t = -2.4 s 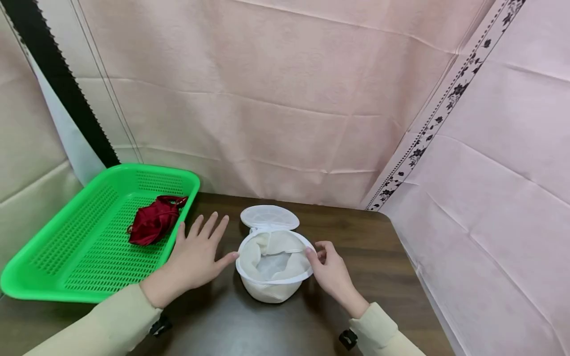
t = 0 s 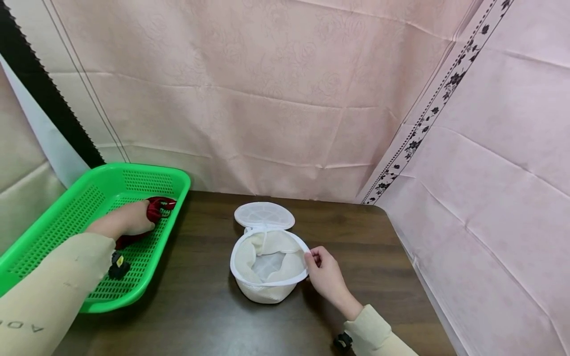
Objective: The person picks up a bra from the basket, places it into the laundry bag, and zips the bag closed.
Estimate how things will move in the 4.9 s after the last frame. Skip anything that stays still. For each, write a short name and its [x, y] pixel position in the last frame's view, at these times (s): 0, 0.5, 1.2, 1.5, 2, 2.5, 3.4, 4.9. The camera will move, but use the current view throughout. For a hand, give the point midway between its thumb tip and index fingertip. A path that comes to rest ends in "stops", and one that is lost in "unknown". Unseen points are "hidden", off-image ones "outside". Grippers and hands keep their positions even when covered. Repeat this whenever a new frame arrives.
red bra: [155, 214] [151, 211] [165, 193] [175, 188] [201, 190] [237, 216] [270, 248] [271, 258]
left hand: [149, 215] [146, 208] [160, 196] [169, 191] [195, 200] [229, 221] [262, 253] [266, 269]

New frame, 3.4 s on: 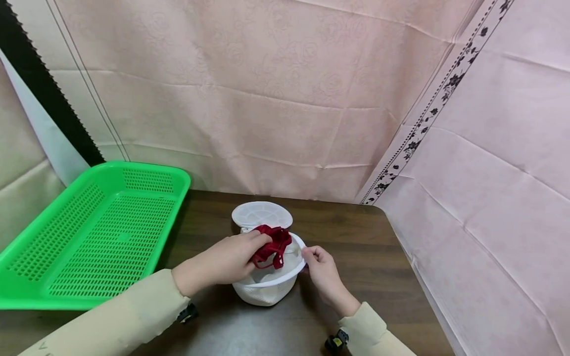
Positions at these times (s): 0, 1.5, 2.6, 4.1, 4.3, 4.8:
red bra: [272, 245] [271, 255] [260, 257] [257, 250] [253, 243] [254, 252]
white mesh laundry bag: [266, 269] [268, 270] [264, 269] [265, 263] [268, 256] [267, 258]
left hand: [262, 252] [266, 268] [240, 246] [235, 235] [229, 228] [238, 234]
right hand: [300, 252] [302, 250] [302, 254] [310, 244] stops

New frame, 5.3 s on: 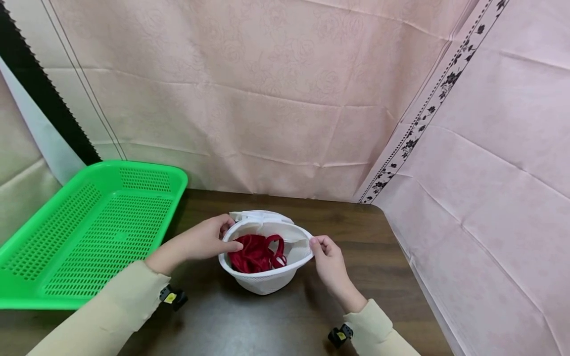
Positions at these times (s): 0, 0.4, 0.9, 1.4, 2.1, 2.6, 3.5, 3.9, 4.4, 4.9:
red bra: [256, 253] [256, 254] [265, 262] stops
left hand: [236, 240] [239, 240] [242, 235] [233, 213] [237, 215] [241, 216] [250, 204] [254, 203] [253, 209] [254, 212]
right hand: [308, 242] [307, 244] [308, 244] [308, 246] [308, 248] [311, 251] [317, 255] stops

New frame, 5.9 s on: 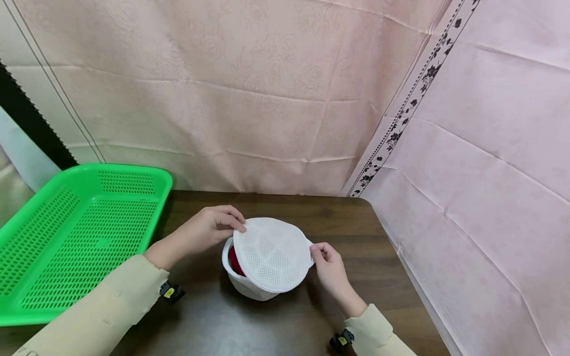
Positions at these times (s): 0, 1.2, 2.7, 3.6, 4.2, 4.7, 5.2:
white mesh laundry bag: [267, 259] [267, 260] [262, 268] [262, 268] [260, 271] [258, 275] [256, 274]
left hand: [239, 234] [236, 230] [265, 237] stops
right hand: [308, 249] [303, 250] [301, 253] [297, 238] [282, 240] [282, 247] [283, 246]

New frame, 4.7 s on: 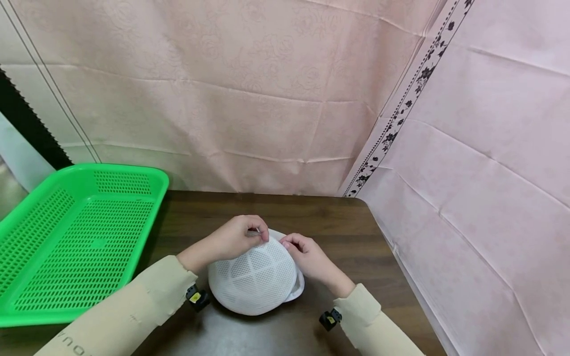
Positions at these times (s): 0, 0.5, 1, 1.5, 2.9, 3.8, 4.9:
left hand: [263, 240] [263, 239] [263, 242] [273, 239] [272, 240] [267, 237] [275, 235]
right hand: [279, 246] [280, 246] [285, 235] [285, 234] [285, 243] stops

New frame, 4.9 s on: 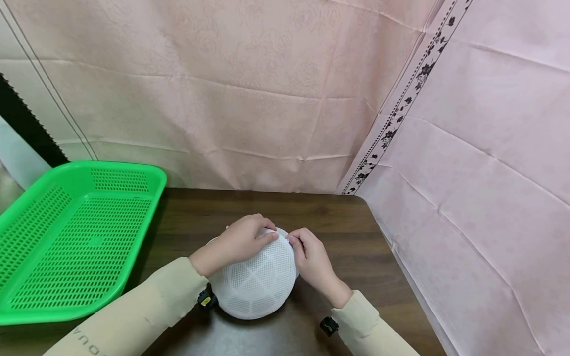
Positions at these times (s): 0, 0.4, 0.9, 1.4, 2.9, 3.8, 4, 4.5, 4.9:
left hand: [274, 233] [273, 237] [266, 234] [265, 233] [272, 238] [266, 236] [265, 235] [260, 232] [259, 229]

